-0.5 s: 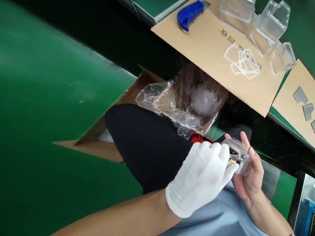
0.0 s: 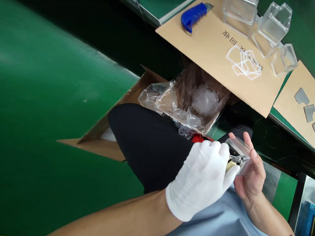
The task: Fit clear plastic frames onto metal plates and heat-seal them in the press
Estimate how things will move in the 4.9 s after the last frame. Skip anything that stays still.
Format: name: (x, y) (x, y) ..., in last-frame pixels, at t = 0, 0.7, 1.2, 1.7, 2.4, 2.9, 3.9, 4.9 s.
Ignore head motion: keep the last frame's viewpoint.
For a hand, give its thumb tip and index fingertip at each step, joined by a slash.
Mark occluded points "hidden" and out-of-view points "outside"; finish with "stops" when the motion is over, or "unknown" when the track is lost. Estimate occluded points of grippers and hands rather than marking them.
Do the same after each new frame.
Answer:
left hand: (233, 161)/(224, 159) (229, 163)/(221, 161) (223, 164)/(224, 157) (227, 160)/(222, 167) (232, 159)/(222, 166) (231, 158)/(222, 167) stops
right hand: (253, 147)/(244, 134) (248, 150)/(241, 135) (253, 145)/(243, 134) (255, 145)/(244, 134) (254, 145)/(243, 134) (253, 143)/(241, 135) stops

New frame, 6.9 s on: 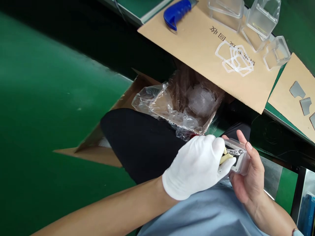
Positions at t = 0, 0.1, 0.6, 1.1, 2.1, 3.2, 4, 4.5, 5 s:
yellow-handled cutting pliers: (227, 154) (228, 155) (227, 154) (197, 140) (263, 94) (267, 92) stops
clear plastic housing: (236, 155) (236, 156) (233, 156) (235, 160) (259, 164) (257, 155) (256, 158) (254, 161) (256, 161)
notched metal plate: (233, 156) (234, 157) (231, 156) (234, 160) (255, 161) (251, 152) (234, 135) (257, 147) (271, 130)
left hand: (227, 152)/(218, 150) (228, 153)/(218, 153) (229, 151)/(218, 155) (201, 124)/(202, 137) (265, 99)/(258, 93) (258, 167)/(260, 135) (234, 110)/(244, 121) (254, 114)/(274, 133) (290, 140)/(270, 139)
right hand: (247, 139)/(237, 132) (246, 139)/(237, 132) (242, 140)/(236, 134) (254, 142)/(242, 132) (283, 154)/(265, 144) (273, 143)/(258, 140) (273, 149)/(264, 152) (268, 150)/(260, 157) (272, 153)/(258, 147)

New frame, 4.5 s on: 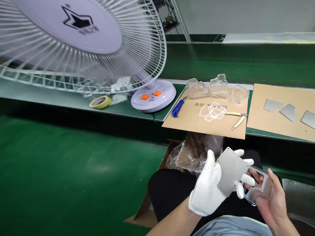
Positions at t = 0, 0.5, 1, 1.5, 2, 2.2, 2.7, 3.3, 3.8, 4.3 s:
clear plastic housing: (258, 186) (264, 185) (273, 180) (271, 178) (266, 183) (255, 185) (241, 183) (244, 184) (248, 188) (251, 186)
notched metal plate: (231, 171) (255, 148) (299, 104) (306, 101) stops
thin translucent plastic frame: (256, 184) (262, 183) (271, 178) (269, 176) (266, 183) (255, 185) (241, 185) (243, 185) (224, 177) (200, 160)
left hand: (210, 147)/(244, 152) (269, 151)/(260, 156) (302, 100)/(302, 105) (278, 107)/(273, 111) (234, 175)/(239, 165) (225, 197)/(230, 185) (235, 204)/(239, 193) (239, 198)/(241, 202) (218, 177)/(216, 186) (203, 168)/(201, 173)
right hand: (268, 167)/(264, 178) (278, 169)/(263, 167) (289, 169)/(273, 166) (288, 166)/(270, 162) (290, 165)/(269, 163) (277, 165)/(255, 159) (257, 168)/(242, 161) (259, 170)/(246, 165) (266, 168)/(249, 164) (268, 164)/(250, 163)

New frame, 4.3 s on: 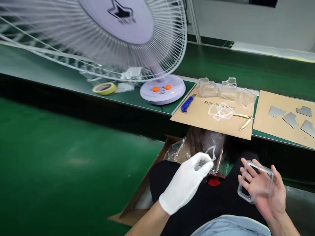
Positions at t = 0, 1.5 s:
clear plastic housing: (256, 182) (249, 107)
left hand: (214, 163)/(210, 168) (245, 112)/(242, 118)
right hand: (272, 163)/(255, 161) (265, 157)/(252, 156)

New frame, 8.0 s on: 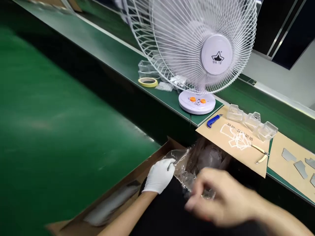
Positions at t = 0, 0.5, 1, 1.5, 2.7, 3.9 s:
thin translucent plastic frame: (228, 131) (226, 130) (226, 122) (221, 130) stops
right hand: (194, 197)/(199, 190) (228, 127)/(229, 127) (229, 120)/(228, 119) (232, 127)/(231, 126) (231, 124)/(230, 122) (234, 117)/(236, 116)

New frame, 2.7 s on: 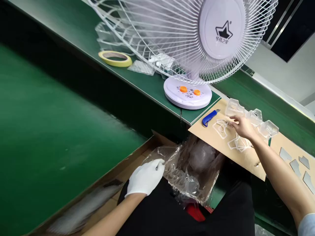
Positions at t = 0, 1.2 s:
right hand: (231, 122)/(229, 119) (237, 117)/(238, 116)

